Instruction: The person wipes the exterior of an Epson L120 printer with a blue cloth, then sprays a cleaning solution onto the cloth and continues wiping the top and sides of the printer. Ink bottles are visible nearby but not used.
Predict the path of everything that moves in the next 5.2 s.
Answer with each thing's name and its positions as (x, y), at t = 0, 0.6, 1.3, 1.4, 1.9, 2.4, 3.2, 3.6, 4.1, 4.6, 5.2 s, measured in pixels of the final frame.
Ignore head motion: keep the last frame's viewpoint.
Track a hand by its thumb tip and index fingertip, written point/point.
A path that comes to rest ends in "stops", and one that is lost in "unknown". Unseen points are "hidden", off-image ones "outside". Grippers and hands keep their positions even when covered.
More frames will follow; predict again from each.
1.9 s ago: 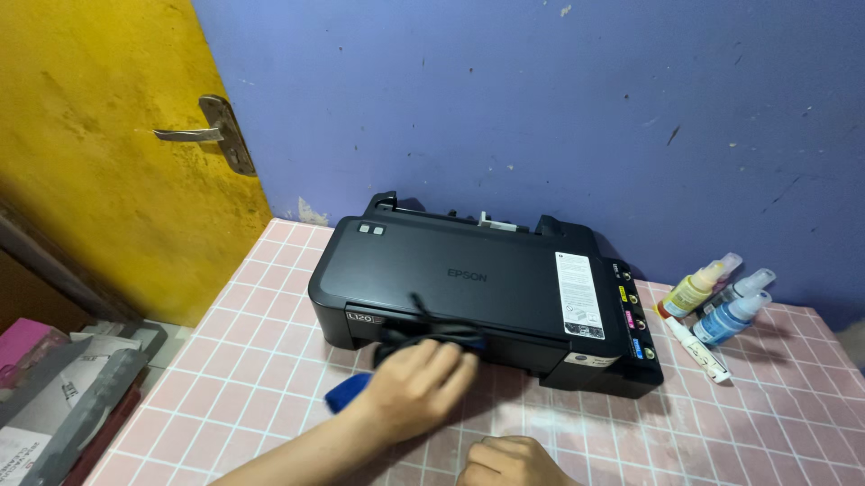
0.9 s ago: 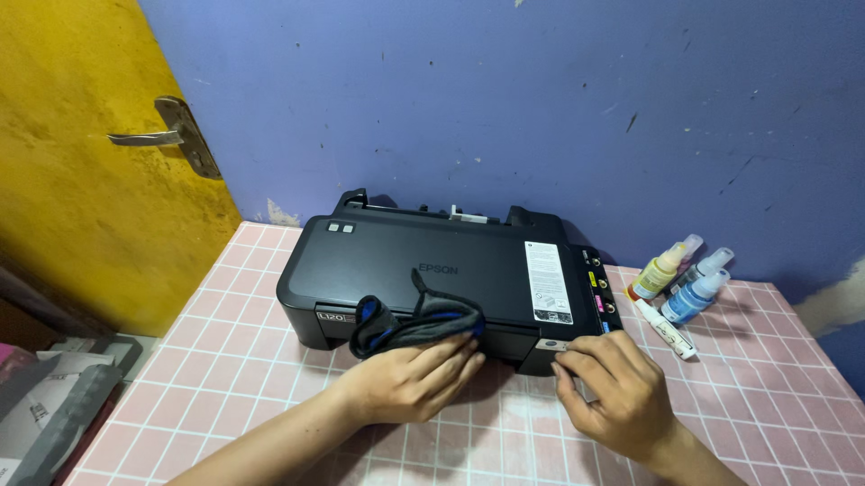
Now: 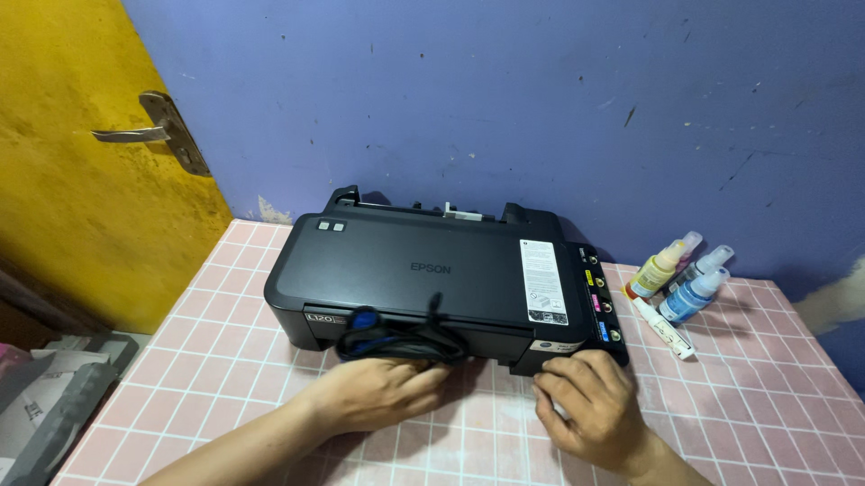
blue and grey cloth: (399, 342) (385, 338) (428, 333) (397, 330) (300, 362) (381, 348) (396, 351) (398, 351) (318, 389) (427, 355) (416, 393)
left hand: (416, 401)/(432, 385) (401, 391)/(411, 377) (450, 372)/(470, 351) (418, 372)/(439, 349) (314, 378)/(338, 352) (413, 384)/(426, 362) (438, 388)/(447, 369) (434, 393)/(433, 378) (326, 384)/(347, 356) (480, 395)/(487, 375) (429, 353)/(443, 318)

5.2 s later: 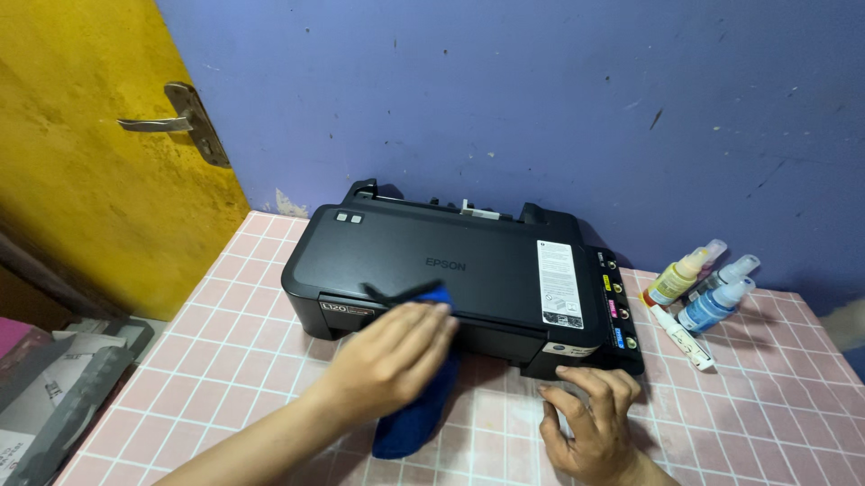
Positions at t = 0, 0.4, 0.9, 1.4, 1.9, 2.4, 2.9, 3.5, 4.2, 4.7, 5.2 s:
blue and grey cloth: (416, 392) (358, 385) (365, 392) (349, 382) (365, 394) (377, 376) (441, 373) (591, 437) (621, 453) (615, 441) (615, 441)
left hand: (432, 351)/(448, 317) (325, 344)/(336, 310) (343, 370)/(355, 345) (310, 349)/(319, 315) (362, 369)/(372, 341) (432, 389)/(435, 370) (523, 416)/(522, 407) (576, 394)/(584, 392) (347, 210)/(335, 199) (264, 192)/(307, 207) (275, 199)/(323, 211)
right hand: (549, 404)/(547, 388) (546, 405)/(543, 390) (543, 406)/(539, 391) (543, 407)/(538, 391) (539, 412)/(534, 392) (536, 413)/(531, 393) (550, 414)/(547, 396) (605, 429)/(584, 373) (619, 429)/(608, 411) (684, 247)/(644, 244) (649, 239)/(636, 227)

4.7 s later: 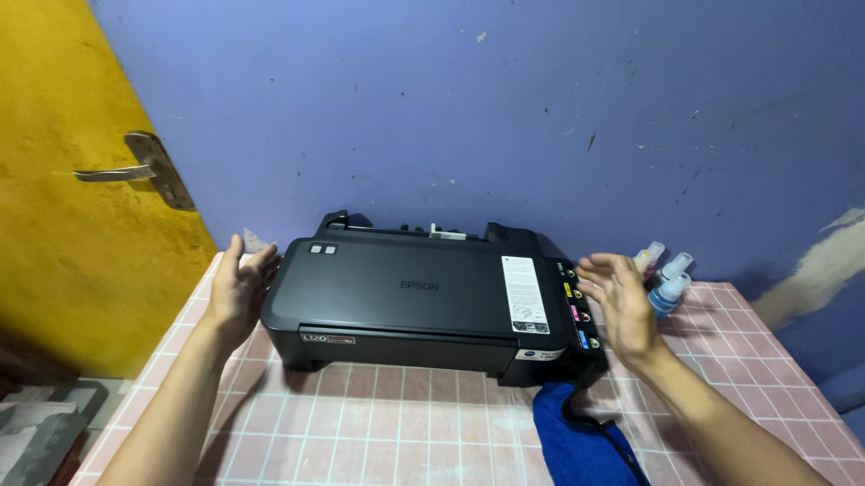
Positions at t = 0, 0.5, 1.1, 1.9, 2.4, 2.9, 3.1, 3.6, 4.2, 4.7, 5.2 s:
blue and grey cloth: (581, 443) (581, 443) (548, 438) (518, 436) stops
black Epson printer: (432, 300) (432, 300) (432, 300) (431, 303) (432, 300) (450, 308) (462, 316) (462, 323) stops
left hand: (234, 236)/(278, 248) (246, 242)/(294, 250) (260, 235)/(280, 234) (249, 236)/(309, 245) (261, 232)/(319, 243) (268, 243)/(331, 249) (283, 255)/(342, 257) (286, 259)/(340, 264) (291, 263)/(343, 266) (300, 255)/(313, 240) (520, 387)/(525, 319)
right hand: (625, 261)/(592, 260) (595, 256)/(584, 246) (557, 481)/(542, 433) (586, 263)/(565, 254) (577, 255)/(548, 249) (616, 259)/(584, 250) (631, 269)/(595, 255) (629, 284)/(592, 266) (633, 283)/(598, 262) (645, 293)/(639, 280) (633, 347)/(636, 334)

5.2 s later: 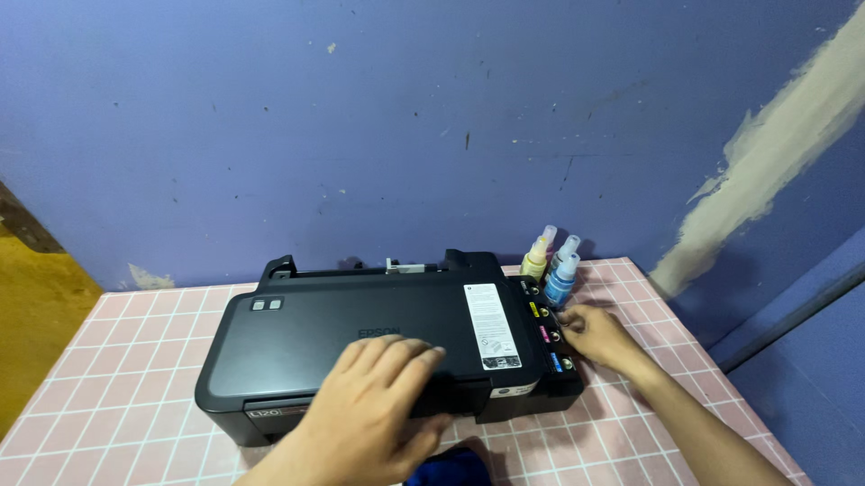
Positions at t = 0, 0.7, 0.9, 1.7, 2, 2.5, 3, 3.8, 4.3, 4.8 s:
black Epson printer: (389, 346) (389, 346) (389, 346) (389, 346) (389, 346) (389, 346) (415, 349) (407, 344) (399, 341) (395, 338)
small white spray bottle: hidden (615, 322) (605, 322) (440, 377) (339, 424) (396, 417) (561, 336) (563, 294) (558, 287) (556, 286)
left hand: (441, 421)/(437, 347) (526, 454)/(524, 405) (515, 470)/(502, 458) (378, 439)/(376, 383) (313, 430)/(327, 407) (226, 324)/(223, 347) (215, 321)/(272, 321) (221, 314)/(269, 320) (207, 314)/(257, 317) (204, 310)/(254, 311)
right hand: (561, 332)/(562, 318) (605, 345)/(606, 325) (596, 339)/(602, 324) (437, 427)/(415, 408) (329, 479)/(322, 449) (371, 453)/(362, 384) (533, 332)/(557, 292) (537, 302)/(535, 289) (534, 292)/(533, 278) (531, 290)/(532, 277)

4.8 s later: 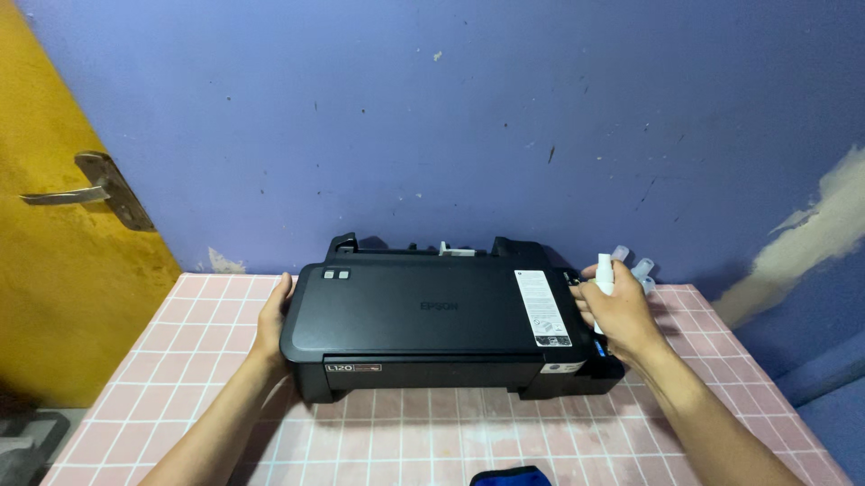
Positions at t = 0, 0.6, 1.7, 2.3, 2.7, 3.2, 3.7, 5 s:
small white spray bottle: (604, 283) (602, 280) (621, 288) (524, 412) (526, 431) stops
yellow ink bottle: (573, 258) (573, 258) (573, 258) (573, 258) (573, 258) (618, 292) (660, 260) hidden
cyan ink bottle: (596, 278) (596, 278) (596, 278) (596, 278) (596, 278) (596, 278) (596, 278) (655, 308)
left hand: (284, 276)/(323, 283) (287, 273)/(324, 280) (255, 260)/(279, 275) (420, 444)/(402, 427) (565, 433)/(542, 409) (634, 329)/(626, 309) (624, 327)/(615, 310) (589, 324)/(582, 316)
right hand: (582, 284)/(583, 272) (580, 283)/(582, 270) (594, 287)/(601, 285) (518, 432)/(513, 408) (545, 439)/(543, 383) (626, 280)/(627, 258) (691, 244)/(701, 228) (650, 295)/(656, 276)

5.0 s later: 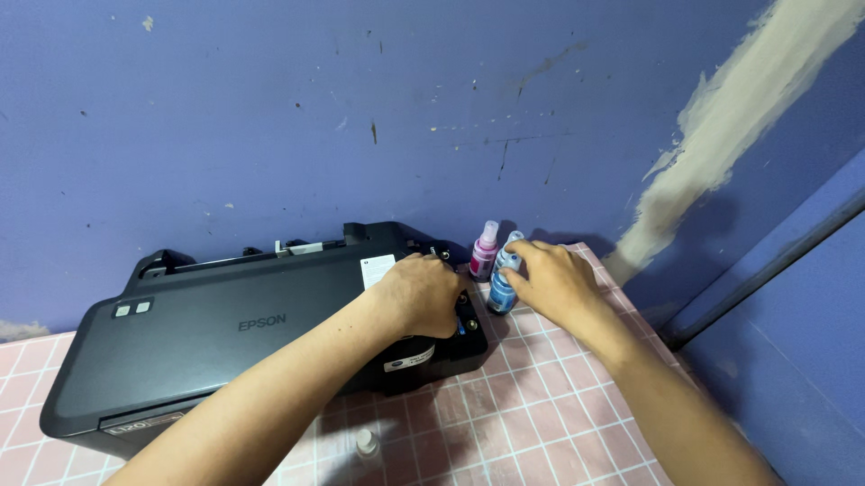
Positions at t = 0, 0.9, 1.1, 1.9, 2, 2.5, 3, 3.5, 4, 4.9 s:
blue and grey cloth: outside outside outside outside outside outside outside outside (505, 459) (491, 456)
yellow ink bottle: hidden (571, 279) (571, 279) (561, 291) (533, 307) (456, 320) (482, 376) (545, 389) (573, 367) (534, 394)
cyan ink bottle: (504, 286) (599, 252) (623, 292) (645, 308) (633, 329) (559, 330) stops
left hand: (440, 317)/(437, 308) (442, 317)/(440, 306) (440, 317)/(440, 308) (520, 339)/(505, 292) (532, 347)/(509, 288) (481, 326)/(453, 305) (508, 412)/(480, 350) outside (489, 485)/(486, 428) (485, 432)/(482, 426)
right hand: (501, 272)/(508, 249) (629, 210)/(630, 201) (602, 240)/(605, 237) (578, 286)/(574, 265) (554, 302)/(544, 277) (552, 324)/(550, 289) (516, 410)/(523, 340) (550, 409)/(544, 367) (573, 389)/(578, 336) (532, 421)/(536, 374)

